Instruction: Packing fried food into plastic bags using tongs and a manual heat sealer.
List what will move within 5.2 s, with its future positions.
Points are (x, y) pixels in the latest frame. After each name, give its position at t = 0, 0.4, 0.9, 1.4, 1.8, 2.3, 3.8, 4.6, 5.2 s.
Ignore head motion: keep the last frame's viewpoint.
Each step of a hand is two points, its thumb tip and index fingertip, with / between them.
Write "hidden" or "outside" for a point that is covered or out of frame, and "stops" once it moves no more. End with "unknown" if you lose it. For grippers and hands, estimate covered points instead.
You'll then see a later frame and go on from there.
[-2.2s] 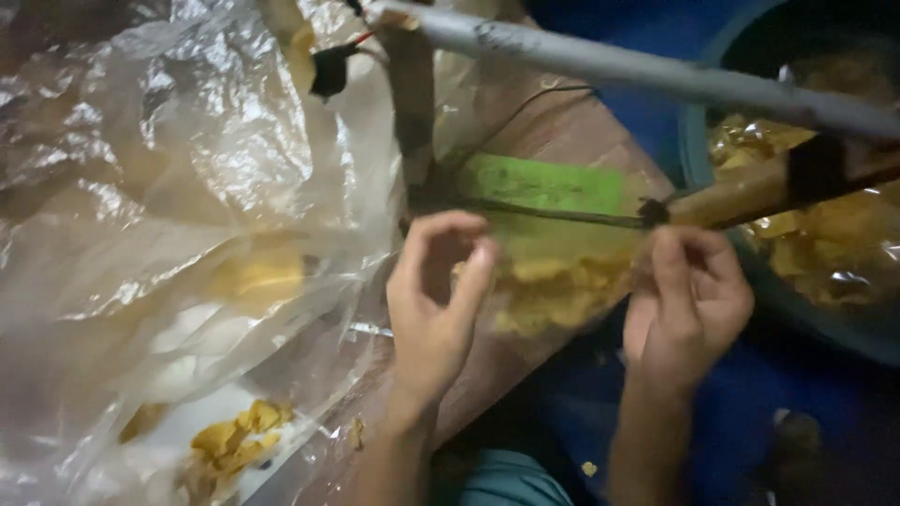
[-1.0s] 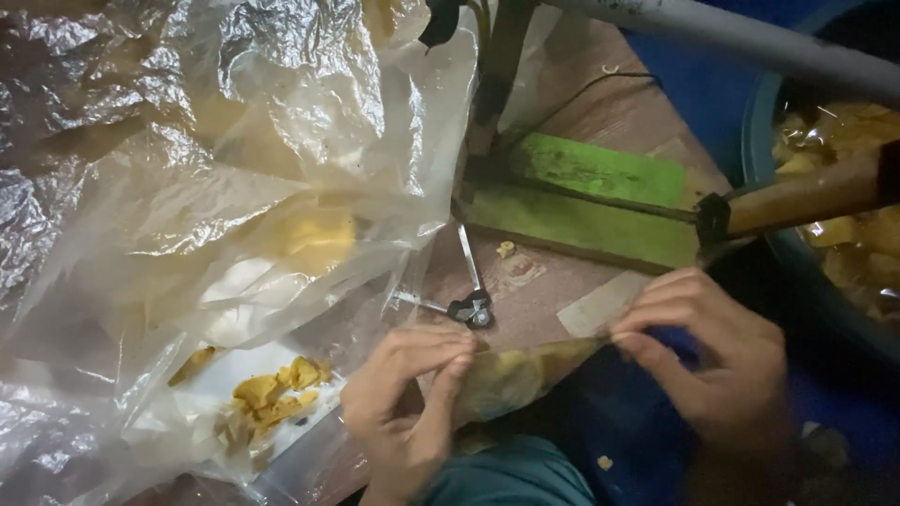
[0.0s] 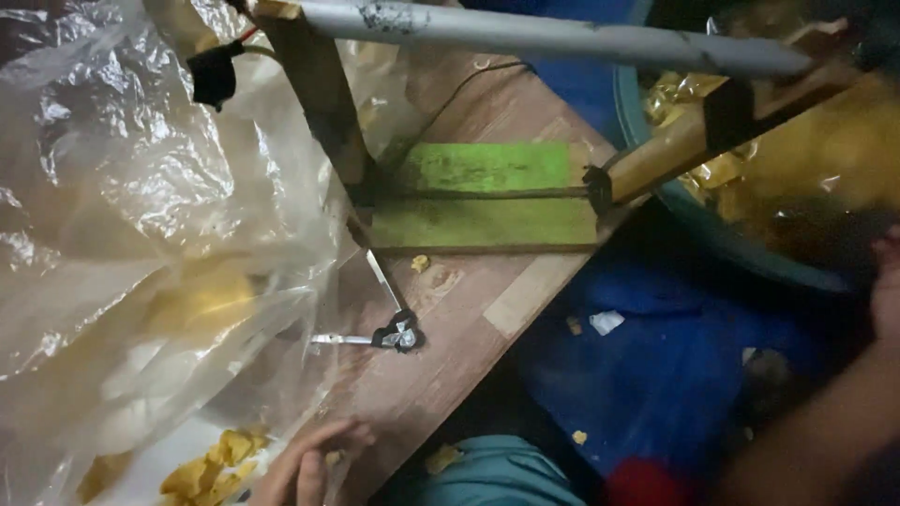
small clear plastic bag: hidden hidden outside outside outside outside (308, 497) outside outside
left hand: (317, 448)/(352, 423) outside/(286, 481) outside outside outside outside outside outside outside

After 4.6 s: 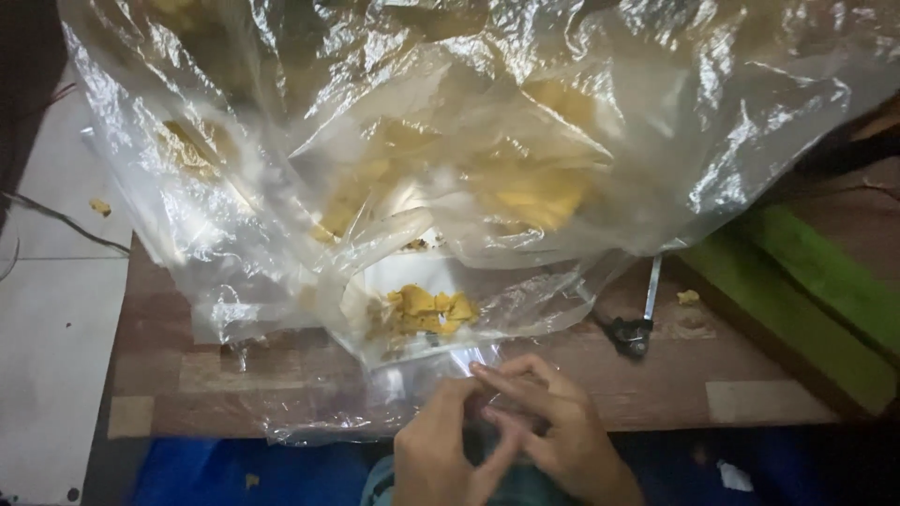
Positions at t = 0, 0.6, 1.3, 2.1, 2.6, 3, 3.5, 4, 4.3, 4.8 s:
metal tongs with black tips: (633, 312) (633, 312) (708, 382) (599, 302) (611, 276) (593, 258) (619, 348) (666, 414) (601, 430) (567, 387)
small clear plastic bag: (478, 401) (480, 444) (471, 447) (469, 447) (472, 455) (476, 455) (493, 377) (504, 380) (519, 377) (542, 380)
broad yellow fried chip: hidden hidden hidden hidden hidden hidden (573, 282) (598, 342) (539, 379) (517, 329)
left hand: (524, 423)/(489, 389) (463, 423)/(463, 418) (456, 432)/(453, 420) (457, 430)/(456, 424) (454, 445)/(453, 443) (448, 445)/(446, 437) (470, 369)/(471, 361) (484, 350)/(484, 343) (524, 368)/(516, 349) (626, 490)/(623, 443)
right hand: (491, 420)/(479, 370) (584, 331)/(681, 275) (699, 430)/(725, 367) (580, 312)/(607, 253) (605, 299)/(627, 245) (631, 277)/(613, 228) (633, 385)/(628, 346) (690, 448)/(648, 435) (634, 463)/(594, 429) (606, 428)/(590, 433)

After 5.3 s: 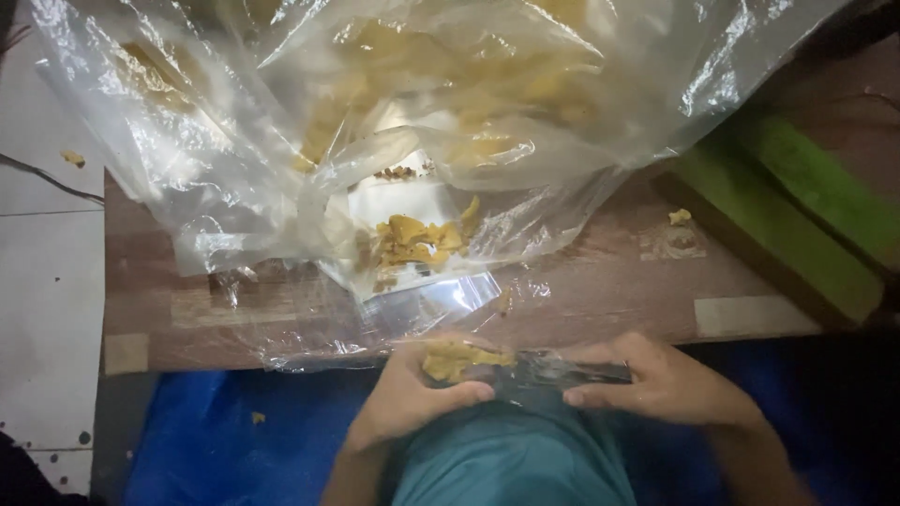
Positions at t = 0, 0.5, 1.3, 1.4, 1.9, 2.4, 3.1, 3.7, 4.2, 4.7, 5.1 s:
metal tongs with black tips: (555, 374) (587, 257) (580, 119) (582, 121) (625, 206) (685, 305) (644, 337) (636, 357) (607, 371) (632, 268) (577, 250)
small clear plastic bag: (485, 372) (411, 345) (421, 348) (421, 347) (424, 341) (435, 342) (442, 343) (466, 348) (464, 364) (440, 340) (450, 318)
broad yellow fried chip: (461, 360) (378, 335) (410, 343) (409, 343) (413, 334) (418, 336) (421, 341) (428, 350) (436, 367) (422, 342) (436, 332)
curved yellow fried chip: hidden hidden hidden hidden (580, 157) (617, 274) (548, 315) (504, 336) (469, 352) (450, 326) (460, 294)
long folded yellow fried chip: hidden hidden hidden hidden (531, 191) (537, 197) (537, 197) (537, 197) (537, 197) (537, 197) (510, 205)
left hand: (487, 391)/(491, 345) (366, 338)/(378, 309) (391, 335)/(412, 311) (389, 336)/(411, 311) (393, 323)/(416, 300) (400, 329)/(414, 309) (420, 352)/(427, 321) (425, 360)/(431, 321) (444, 380)/(450, 331) (381, 333)/(413, 300) (391, 332)/(426, 293)
right hand: (568, 402)/(537, 364) (602, 284)/(603, 222) (573, 134)/(609, 110) (583, 143)/(611, 131) (630, 248)/(643, 219) (710, 356)/(686, 321) (665, 380)/(646, 320) (668, 407)/(644, 325) (623, 416)/(591, 351) (637, 301)/(651, 242) (568, 282)/(582, 234)

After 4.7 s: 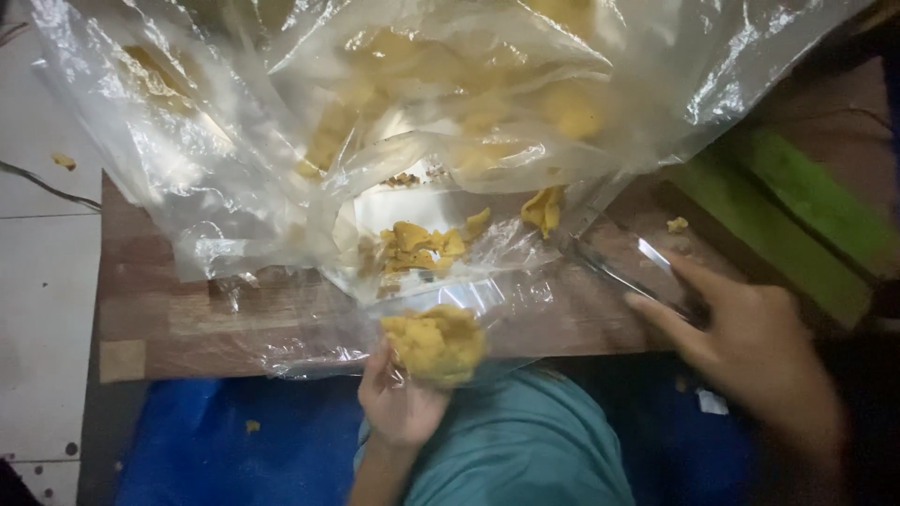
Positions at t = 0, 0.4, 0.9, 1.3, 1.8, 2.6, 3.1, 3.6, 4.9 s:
metal tongs with black tips: (633, 277) (578, 259) (764, 332) (689, 362) (747, 335) (575, 184) (591, 209) (622, 250) (671, 290)
small clear plastic bag: (443, 349) (453, 327) (462, 337) (501, 361) (488, 374) (466, 375) (458, 354) (455, 354) (422, 334)
broad yellow fried chip: (425, 350) (439, 341) (448, 348) (466, 361) hidden hidden hidden hidden hidden
curved yellow fried chip: (453, 335) (463, 303) (479, 315) hidden hidden hidden hidden hidden hidden
long folded yellow fried chip: (543, 209) (514, 215) (655, 305) (581, 349) (483, 364) (462, 367) (457, 347) (451, 344) (422, 345)
left hand: (384, 342)/(416, 309) (395, 341)/(428, 302) (403, 341)/(420, 316) (432, 367)/(450, 324) (401, 386)/(437, 315) (390, 398)/(437, 321) (385, 370)/(411, 296) (388, 368)/(410, 292) (385, 377)/(429, 331)
right hand: (638, 310)/(651, 251) (570, 290)/(583, 243) (802, 393)/(786, 303) (745, 420)/(715, 322) (727, 404)/(694, 281) (555, 201)/(586, 137) (588, 230)/(588, 191) (662, 292)/(642, 272) (671, 332)/(690, 261)

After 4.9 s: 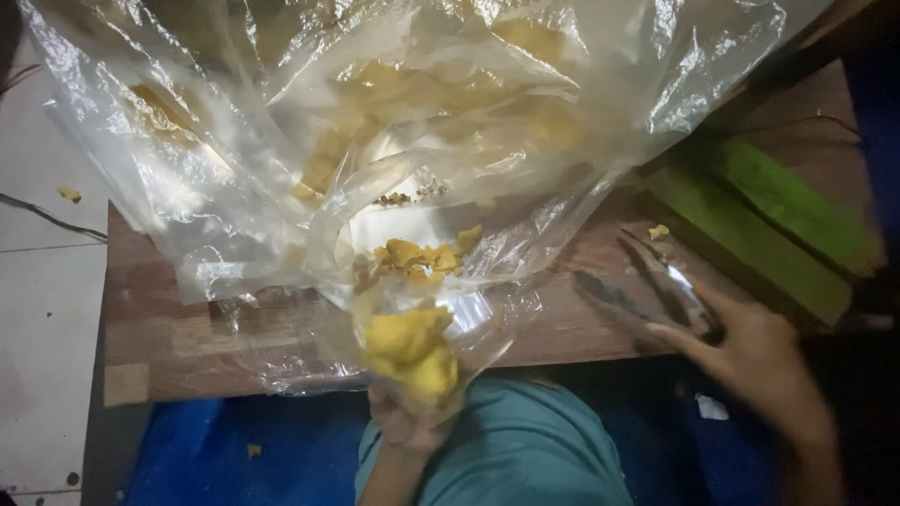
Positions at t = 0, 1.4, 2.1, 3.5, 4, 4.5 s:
metal tongs with black tips: (654, 295) (587, 260) stops
small clear plastic bag: (419, 349) (525, 347) (486, 307) (503, 241) (488, 243) (491, 223)
broad yellow fried chip: hidden hidden (484, 339) (502, 285) (481, 292) (493, 259)
curved yellow fried chip: hidden hidden (474, 282) (484, 171) (475, 182) (477, 185)
long folded yellow fried chip: (419, 358) hidden (497, 295) (504, 215) (493, 213) (504, 213)
left hand: (383, 391)/(426, 345) (511, 314)/(519, 284) (469, 280)/(443, 256) (501, 165)/(495, 149) (470, 159)/(482, 162) (498, 179)/(487, 164)
right hand: (658, 336)/(671, 267) (526, 323)/(518, 300) (519, 258)/(518, 239) (508, 162)/(508, 166) (515, 187)/(509, 174) (513, 166)/(511, 171)

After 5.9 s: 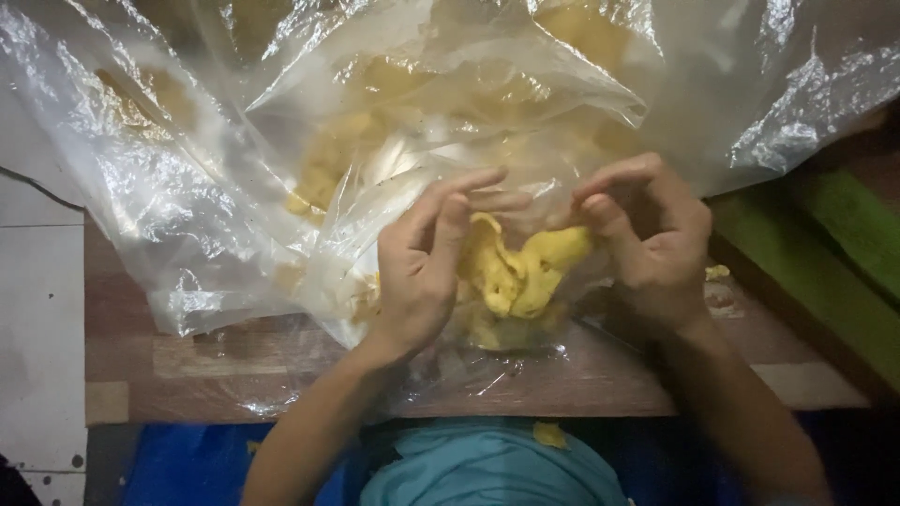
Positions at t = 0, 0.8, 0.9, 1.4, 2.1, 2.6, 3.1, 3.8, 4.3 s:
small clear plastic bag: (520, 274) (520, 267) (520, 264) (520, 253) (523, 260) (610, 333) (807, 414) outside outside
broad yellow fried chip: (513, 326) (507, 317) (507, 314) (506, 309) (511, 309) (634, 383) (768, 464) outside outside
curved yellow fried chip: (485, 256) (478, 251) (478, 246) (478, 239) (479, 244) (620, 304) (772, 369) outside outside
long folded yellow fried chip: (548, 264) (551, 253) (552, 250) (551, 243) (555, 244) (645, 325) (869, 419) outside outside
left hand: (467, 206)/(502, 179) (456, 206)/(451, 192) (455, 200)/(454, 184) (453, 195)/(444, 172) (443, 201)/(442, 199) (520, 309)/(524, 308) (787, 303)/(781, 296) outside outside
right hand: (582, 200)/(582, 199) (615, 183)/(622, 183) (615, 179)/(623, 181) (612, 175)/(617, 168) (627, 181)/(636, 186) (735, 301)/(736, 291) outside outside outside

